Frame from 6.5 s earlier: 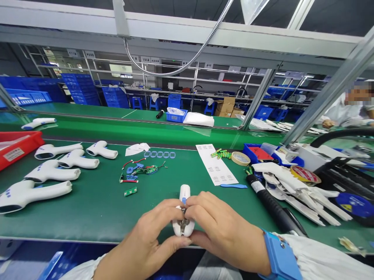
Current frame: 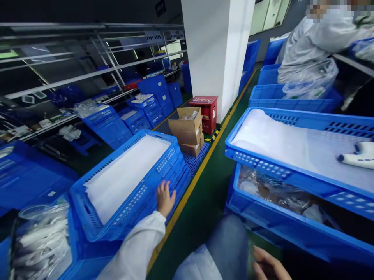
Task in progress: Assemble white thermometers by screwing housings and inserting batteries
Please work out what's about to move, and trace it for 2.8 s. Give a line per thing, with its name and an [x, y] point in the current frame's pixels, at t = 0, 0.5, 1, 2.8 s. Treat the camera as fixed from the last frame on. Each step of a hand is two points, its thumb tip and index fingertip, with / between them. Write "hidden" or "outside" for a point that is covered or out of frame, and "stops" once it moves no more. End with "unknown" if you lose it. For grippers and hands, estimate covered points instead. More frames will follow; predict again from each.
blue perforated tray with white liner: [126, 177] [126, 177] [131, 169] [129, 158]
left hand: [178, 188]/[176, 179] [161, 186]/[162, 175] [161, 180]/[164, 170] [149, 172]/[154, 163]

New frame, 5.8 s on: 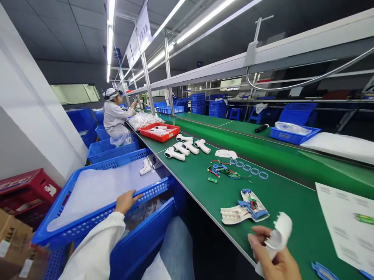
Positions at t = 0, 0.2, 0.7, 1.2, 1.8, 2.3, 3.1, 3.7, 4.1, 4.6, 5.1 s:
white thermometer with blue buttons: [245, 209] [245, 209] [245, 209] [245, 209] [283, 239] [280, 240] [280, 238] [298, 227] [300, 230] [293, 258] [266, 221]
small blue battery cover: [324, 272] [324, 272] [324, 272] [324, 272] [324, 272] [324, 272] [324, 272] [324, 272] [324, 272] [324, 272] [326, 259]
white thermometer housing half: [276, 240] [269, 233] [307, 254] [313, 260] [320, 267] [295, 254] [295, 250] [293, 235] [297, 236] [291, 266] [258, 224]
blue lined tray holding white housings: [105, 191] [106, 210] [165, 176] stops
left hand: [142, 192]/[139, 190] [158, 200]/[154, 198] [180, 189]/[179, 183] [238, 196]/[259, 204] [276, 238]/[273, 228] [267, 211]/[278, 221] [266, 211]/[273, 220] [276, 235]/[293, 223] [281, 240]/[294, 224] [265, 258]/[292, 234] [282, 212]/[272, 215]
right hand: [250, 233]/[252, 231] [246, 231]/[248, 229] [281, 237]/[277, 231] unknown

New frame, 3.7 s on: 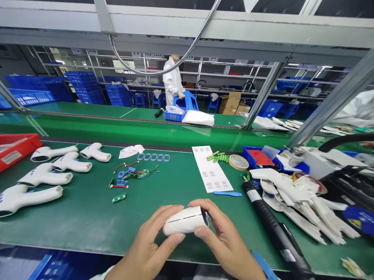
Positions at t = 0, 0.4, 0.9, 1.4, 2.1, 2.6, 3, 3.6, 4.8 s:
white thermometer with blue buttons: [186, 221] [187, 225] [190, 252] [165, 237] [187, 222] [191, 205] [201, 207] [188, 216] [190, 226]
small blue battery cover: [206, 212] [206, 212] [206, 212] [204, 204] [198, 219] [207, 201] [230, 196] [210, 217] [217, 271]
white thermometer housing half: [186, 226] [188, 226] [190, 256] [163, 238] [185, 225] [190, 205] [203, 206] [187, 218] [184, 226]
left hand: [177, 233]/[184, 211] [181, 233]/[184, 215] [176, 262]/[185, 221] [176, 208]/[173, 208] [191, 226]/[191, 215] [189, 211]/[189, 197] [197, 213]/[194, 203] [154, 181]/[166, 184] [181, 166]/[184, 193]
right hand: [197, 224]/[191, 206] [199, 222]/[191, 210] [185, 266]/[178, 241] [209, 206]/[202, 205] [201, 217]/[194, 212] [203, 200]/[198, 190] [199, 207]/[197, 195] [184, 222]/[194, 213] [197, 268]/[192, 264]

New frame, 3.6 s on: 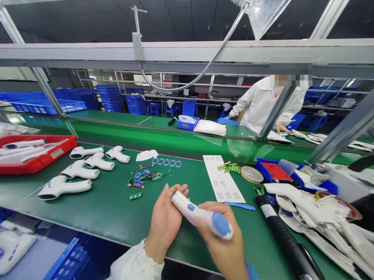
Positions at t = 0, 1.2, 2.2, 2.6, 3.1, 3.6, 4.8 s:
white thermometer with blue buttons: [200, 215] [200, 222] [201, 225] [190, 213] [189, 210] [191, 213] [191, 214]
small blue battery cover: [221, 224] [232, 274] [217, 237] [214, 235] [213, 235] [213, 234] [212, 237]
white thermometer housing half: [199, 219] [196, 224] [201, 227] [190, 215] [189, 213] [191, 215] [191, 216]
black electric screwdriver: [283, 237] [283, 237] [296, 225] [304, 217] [303, 218] [281, 199] [231, 192]
left hand: [168, 182]/[179, 186] [195, 171]/[196, 197] [207, 207]/[206, 207] [215, 238]/[215, 227] [212, 229]/[211, 230] [219, 245]/[213, 218] [212, 255]/[207, 224]
right hand: [196, 221]/[205, 214] [209, 257]/[204, 255] unknown

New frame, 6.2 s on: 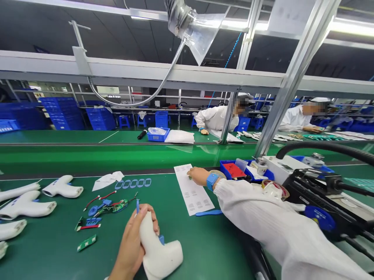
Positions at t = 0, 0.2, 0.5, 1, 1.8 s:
white thermometer with blue buttons: [155, 247] [155, 248] [152, 263] outside outside
small blue battery cover: [138, 205] [141, 205] [142, 208] [149, 218] [158, 216]
white thermometer housing half: [157, 249] [157, 250] [154, 265] outside outside
green batteries: [190, 176] [183, 179] [169, 185] [156, 223] [165, 221]
left hand: [149, 205]/[151, 210] [145, 203]/[153, 207] [144, 206]/[153, 207] [153, 219]/[159, 216] [152, 211]/[166, 224]
right hand: [189, 181]/[189, 176] [184, 181]/[184, 175] [168, 184]/[167, 182] [156, 221]/[160, 216] [157, 224]/[162, 205]

